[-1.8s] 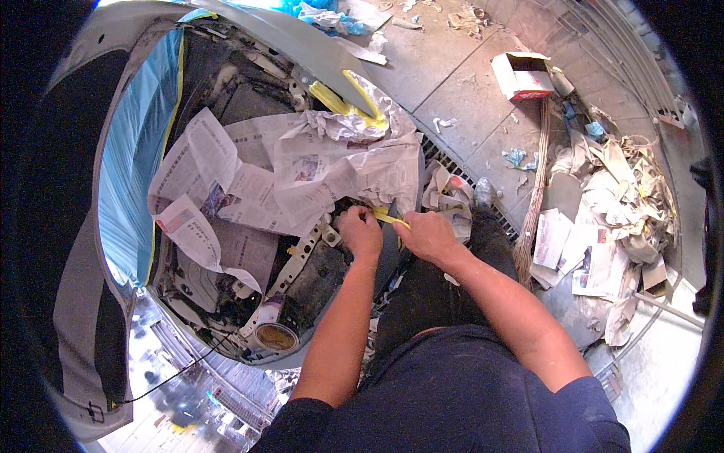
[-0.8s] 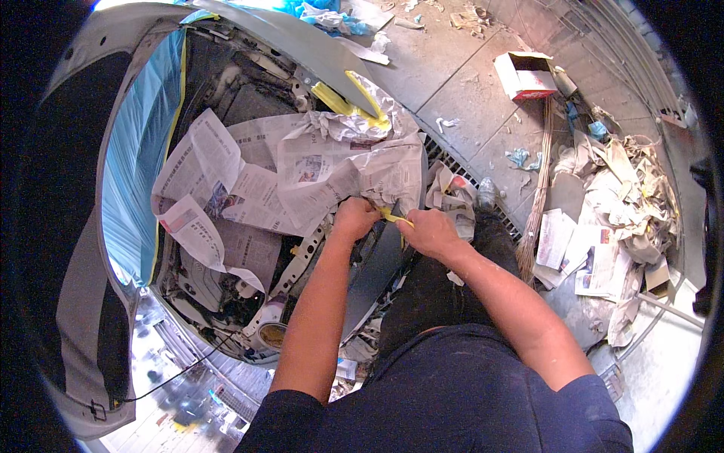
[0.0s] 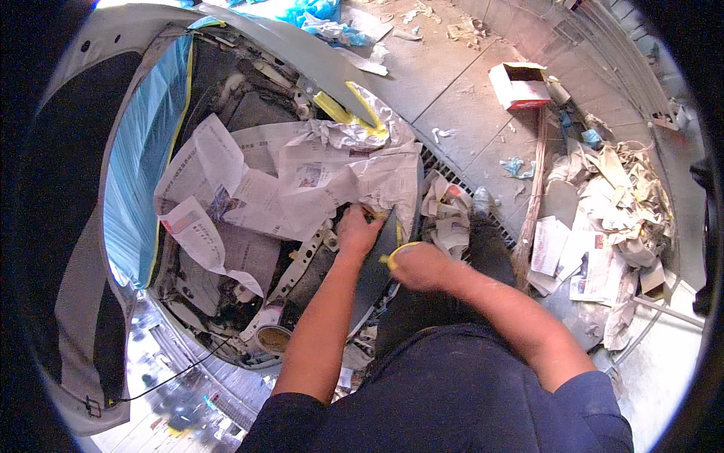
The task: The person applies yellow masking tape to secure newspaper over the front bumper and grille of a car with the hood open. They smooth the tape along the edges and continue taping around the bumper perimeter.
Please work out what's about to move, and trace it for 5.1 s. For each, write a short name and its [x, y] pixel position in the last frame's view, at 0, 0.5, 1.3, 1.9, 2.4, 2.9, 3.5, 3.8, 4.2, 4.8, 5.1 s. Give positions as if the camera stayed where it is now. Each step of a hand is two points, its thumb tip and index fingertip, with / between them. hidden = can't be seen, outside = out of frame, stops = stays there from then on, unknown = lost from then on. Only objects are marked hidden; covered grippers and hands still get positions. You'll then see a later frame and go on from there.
yellow masking tape roll: [405, 255] hidden hidden hidden hidden hidden hidden [185, 425] outside [250, 406] [259, 397]
newspaper sheet with red masthead: [201, 230] [201, 230] [201, 230] [201, 230] [201, 230] [206, 231] [189, 360] [197, 418] [200, 401] [203, 406] [209, 404]
newspaper sheet with dark photo: [243, 204] [243, 204] [243, 204] [243, 204] [243, 204] [236, 184] [216, 246] [206, 287] [198, 351] [206, 355] [212, 349]
left hand: [380, 220]/[362, 212] [390, 241]/[397, 222] [439, 331]/[433, 328] [401, 351]/[401, 348] [443, 375]/[444, 376] [451, 384]/[454, 381] [271, 393]/[237, 397] [246, 406]/[235, 395] [243, 410]/[241, 394] [276, 397]/[241, 400] [285, 403]/[249, 404]
right hand: [398, 272]/[407, 270] [537, 266]/[539, 276] [563, 154]/[561, 146] [461, 222]/[460, 220] [286, 251]/[294, 243] [219, 248]/[224, 238] [142, 350]/[155, 344] [183, 431]/[192, 421] outside [265, 418]/[264, 409] [274, 413]/[279, 403]

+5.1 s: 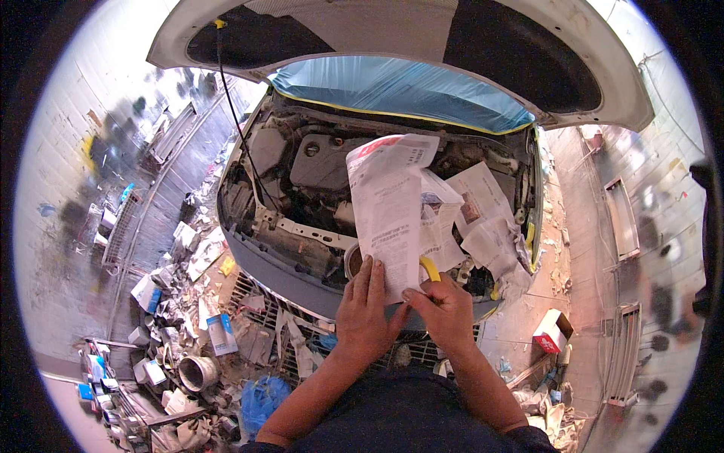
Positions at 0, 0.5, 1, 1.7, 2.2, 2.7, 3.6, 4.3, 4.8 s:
yellow masking tape roll: [429, 272] [429, 276] [470, 259] hidden hidden hidden [369, 335] [401, 311] [398, 295]
newspaper sheet with red masthead: [388, 210] [390, 215] [382, 230] [283, 236] [271, 314] [278, 319] [266, 335] [212, 380] [201, 354]
newspaper sheet with dark photo: [439, 210] [441, 219] [442, 212] [472, 218] [453, 227] [436, 214] stops
left hand: [402, 302]/[375, 262] [400, 313]/[385, 277] [333, 282]/[326, 266] [203, 314]/[202, 305] [185, 396]/[184, 391] [209, 390]/[207, 383] [188, 381]/[198, 372] [161, 408]/[164, 406] [169, 362]/[166, 356]
right hand: [406, 295]/[416, 295] [401, 299]/[414, 299] [452, 271]/[454, 266] [575, 201]/[562, 192] [561, 237]/[562, 234] [472, 299]/[471, 300] [335, 327]/[351, 326] [372, 316]/[384, 299] [375, 296]/[381, 290]

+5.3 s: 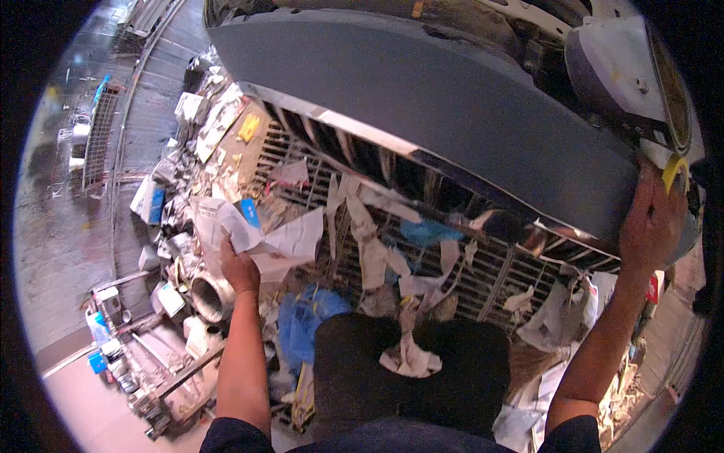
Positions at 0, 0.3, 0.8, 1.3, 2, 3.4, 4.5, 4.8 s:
yellow masking tape roll: [675, 176] [682, 175] [674, 184] [538, 266] [455, 241] [282, 75] [342, 73] [363, 99]
newspaper sheet with red masthead: [251, 241] [268, 231] [268, 208] stops
left hand: [237, 251]/[228, 233] [293, 202]/[284, 188] [388, 248]/[391, 231] [502, 263]/[533, 238] [420, 227]/[416, 223] [255, 65]/[260, 65] [251, 74]/[251, 70] [258, 90]/[248, 73]
right hand: [646, 174]/[649, 159] [648, 167]/[656, 157] [629, 176]/[638, 171] [486, 294]/[506, 299] [428, 285]/[447, 285] [274, 55]/[256, 20] [347, 34]/[330, 11] [374, 64]/[357, 39]

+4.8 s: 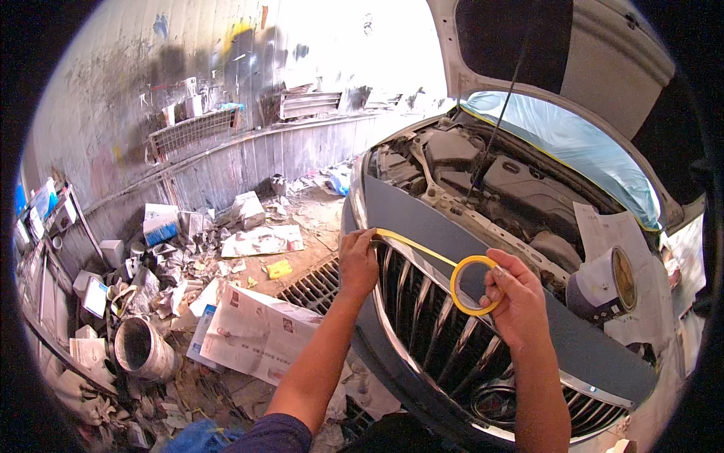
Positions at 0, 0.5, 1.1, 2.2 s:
yellow masking tape roll: [476, 285] [465, 320] [470, 335] [519, 386]
left hand: [368, 246]/[372, 230] [370, 246]/[380, 227] [375, 252]/[387, 231] [387, 277]/[403, 248]
right hand: [498, 267]/[489, 253] [482, 304]/[476, 290] [490, 317]/[481, 306] [536, 376]/[534, 367]

